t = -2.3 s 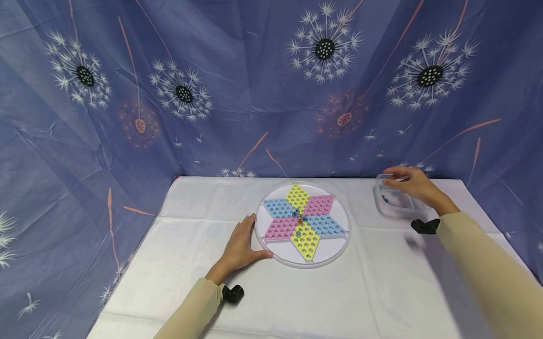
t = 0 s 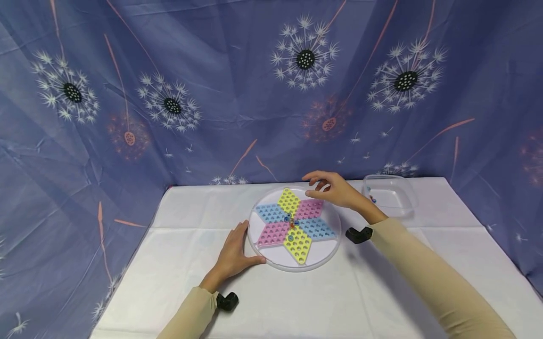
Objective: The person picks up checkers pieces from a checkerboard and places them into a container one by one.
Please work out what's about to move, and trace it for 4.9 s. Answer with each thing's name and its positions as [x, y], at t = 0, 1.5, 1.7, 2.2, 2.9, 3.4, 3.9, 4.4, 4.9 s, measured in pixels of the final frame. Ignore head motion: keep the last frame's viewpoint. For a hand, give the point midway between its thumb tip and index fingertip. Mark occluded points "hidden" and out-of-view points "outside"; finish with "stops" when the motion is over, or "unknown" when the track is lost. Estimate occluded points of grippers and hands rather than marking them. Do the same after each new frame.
dark blue glass marble: [296, 223] [296, 223] [296, 223] [296, 223] [297, 223] [296, 222] [295, 214] [294, 198] [292, 195]
right hand: [311, 186] [300, 223] [301, 224] [301, 224] [301, 224] [302, 225] [301, 216] [299, 200] [298, 197]

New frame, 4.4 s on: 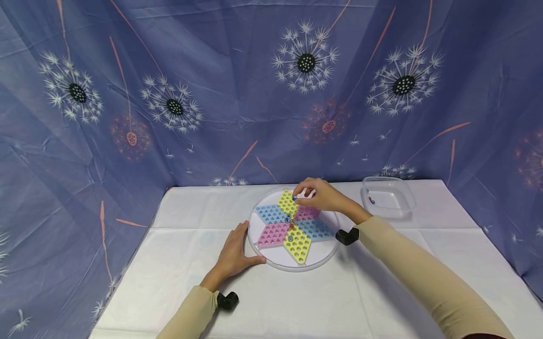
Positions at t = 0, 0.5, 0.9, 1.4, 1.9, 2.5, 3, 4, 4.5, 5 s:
dark blue glass marble: [294, 199] [293, 196] [293, 196] [296, 195] [310, 192] [331, 184] [353, 178] [377, 178] [377, 183] [377, 183]
right hand: [299, 200] [298, 197] [299, 198] [301, 197] [316, 193] [337, 185] [359, 178] [383, 179] [381, 184] [382, 184]

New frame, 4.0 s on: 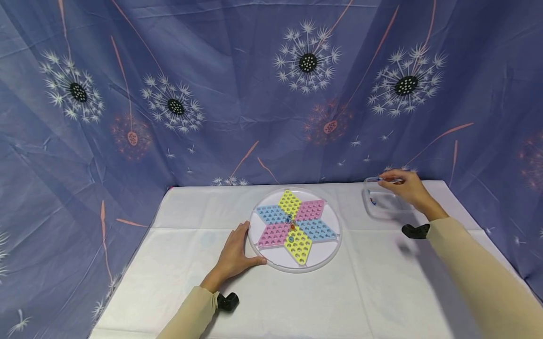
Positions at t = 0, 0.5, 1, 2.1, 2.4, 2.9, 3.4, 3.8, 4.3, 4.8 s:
dark blue glass marble: [379, 179] [381, 184] [381, 184] [377, 197] stops
right hand: [385, 180] [383, 185] [384, 185] [383, 183] [383, 181] [377, 175] [365, 169] [353, 166] [335, 171] [319, 177]

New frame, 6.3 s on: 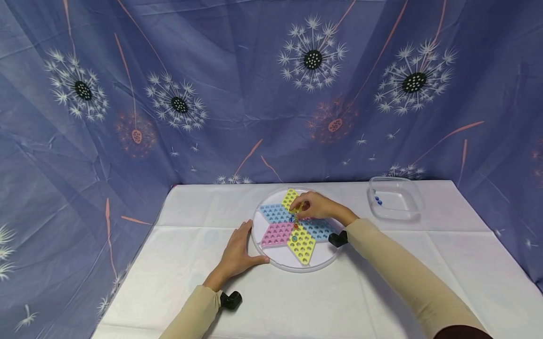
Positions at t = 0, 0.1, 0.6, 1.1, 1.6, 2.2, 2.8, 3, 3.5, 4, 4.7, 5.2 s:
dark blue glass marble: [293, 215] [293, 215] [293, 215] [294, 214] [294, 211] [290, 192] [288, 187] [289, 186] [300, 184] [324, 179] [356, 173] [375, 174]
right hand: [298, 214] [298, 215] [298, 216] [298, 216] [299, 212] [295, 194] [295, 188] [295, 188] [307, 185] [330, 181] [363, 173] [381, 174]

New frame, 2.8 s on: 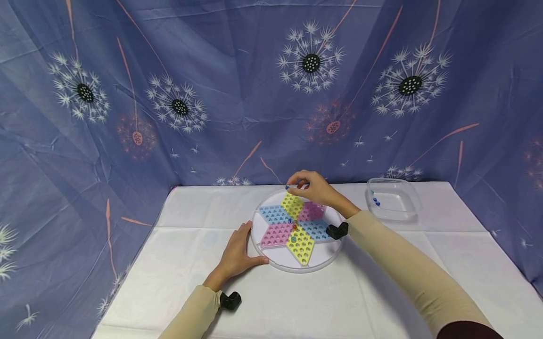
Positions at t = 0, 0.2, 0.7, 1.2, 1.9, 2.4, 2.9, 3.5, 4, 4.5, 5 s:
dark blue glass marble: [287, 187] [288, 187] [299, 185] [323, 180] [354, 174] [373, 175] [383, 177] [379, 184] [378, 185] [385, 201] hidden
right hand: [293, 189] [294, 189] [305, 186] [328, 182] [361, 174] [379, 175] [389, 177] [385, 183] stops

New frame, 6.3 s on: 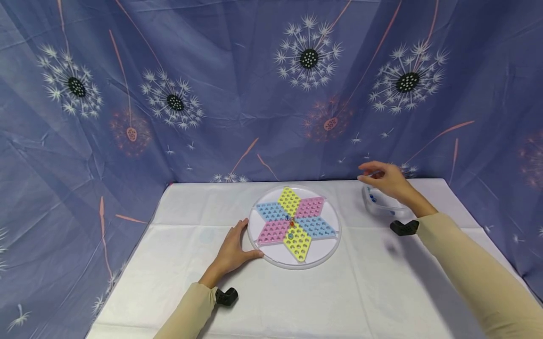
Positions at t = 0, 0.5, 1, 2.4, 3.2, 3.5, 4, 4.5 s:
right hand: [365, 173] [349, 174] [335, 179] [299, 217] [295, 236] [295, 237] [295, 238] [297, 233]

